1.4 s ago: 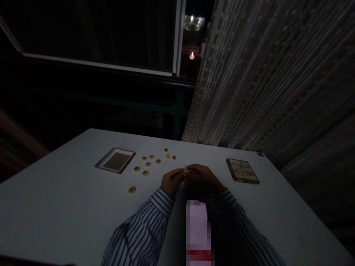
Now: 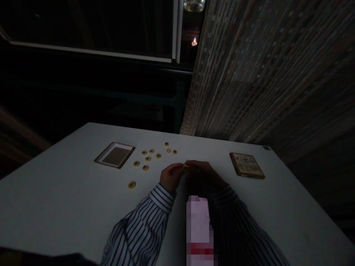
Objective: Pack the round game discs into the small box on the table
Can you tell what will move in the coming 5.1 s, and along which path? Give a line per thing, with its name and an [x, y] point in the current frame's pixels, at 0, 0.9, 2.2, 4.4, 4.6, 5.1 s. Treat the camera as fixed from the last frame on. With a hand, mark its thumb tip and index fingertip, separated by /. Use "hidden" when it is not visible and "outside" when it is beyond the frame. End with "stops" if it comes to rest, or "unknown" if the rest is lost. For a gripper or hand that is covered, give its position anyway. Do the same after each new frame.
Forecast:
left hand: [185, 168]/[183, 165] [185, 168]/[184, 165] [182, 167]/[182, 166] [179, 166]/[179, 166] [177, 165]/[177, 165] [176, 159]/[176, 155]

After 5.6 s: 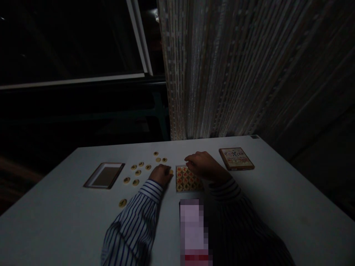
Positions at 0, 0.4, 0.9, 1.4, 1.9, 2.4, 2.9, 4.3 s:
left hand: [172, 175]/[171, 169] [170, 173]/[171, 169] [171, 167]/[171, 162] [174, 172]/[173, 165] [173, 172]/[174, 167] [172, 172]/[175, 167] [173, 171]/[175, 167] [174, 173]/[173, 172]
right hand: [188, 164]/[185, 161] [187, 164]/[184, 161] [188, 165]/[185, 161] [187, 165]/[184, 162] [187, 166]/[183, 163] [181, 168]/[179, 168] [177, 171]/[177, 170] [174, 176]/[173, 175]

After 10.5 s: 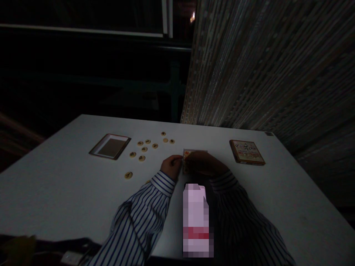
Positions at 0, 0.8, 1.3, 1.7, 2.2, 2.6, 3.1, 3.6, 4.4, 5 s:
left hand: [180, 160]/[182, 158] [182, 162]/[184, 159] [183, 162]/[186, 159] [183, 163]/[186, 159] [184, 163]/[186, 159] [182, 162]/[184, 160] [187, 164]/[189, 160] [173, 173]/[175, 169] [143, 187]/[143, 180] [147, 189]/[145, 179]

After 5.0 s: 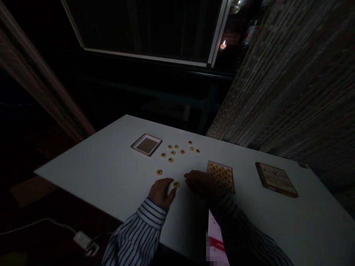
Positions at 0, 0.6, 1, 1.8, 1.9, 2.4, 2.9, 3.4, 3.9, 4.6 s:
round wooden game disc: [176, 184] [176, 184] [175, 185] [181, 183] [182, 182] [196, 177] [211, 171] [216, 173] [213, 180] hidden
left hand: [174, 189]/[173, 180] [174, 188]/[175, 180] [175, 188]/[176, 180] [181, 187]/[179, 179] [182, 186]/[181, 178] [194, 181]/[194, 173] [209, 174]/[209, 167] [215, 176]/[215, 168] [216, 183]/[218, 176] [214, 180]/[215, 175]
right hand: [188, 180]/[185, 178] [185, 186]/[180, 185] [185, 189]/[178, 186] [194, 188]/[187, 185] [197, 187]/[189, 182] [218, 180]/[211, 176] [230, 177]/[225, 174] [229, 179]/[225, 175] [224, 180]/[219, 177] [224, 180]/[221, 177]

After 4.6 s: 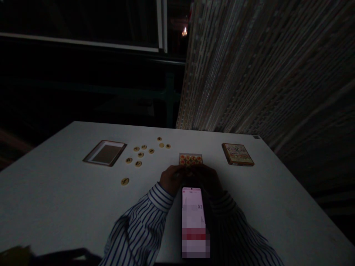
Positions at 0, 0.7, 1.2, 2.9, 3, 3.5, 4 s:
left hand: [184, 172]/[185, 167] [184, 171]/[186, 167] [184, 170]/[183, 167] [177, 166]/[178, 165] stops
right hand: [192, 170]/[189, 168] [191, 172]/[188, 168] [190, 174]/[186, 170] [192, 162]/[189, 158] [193, 165]/[191, 161] [189, 168]/[187, 164] [190, 167]/[187, 165]

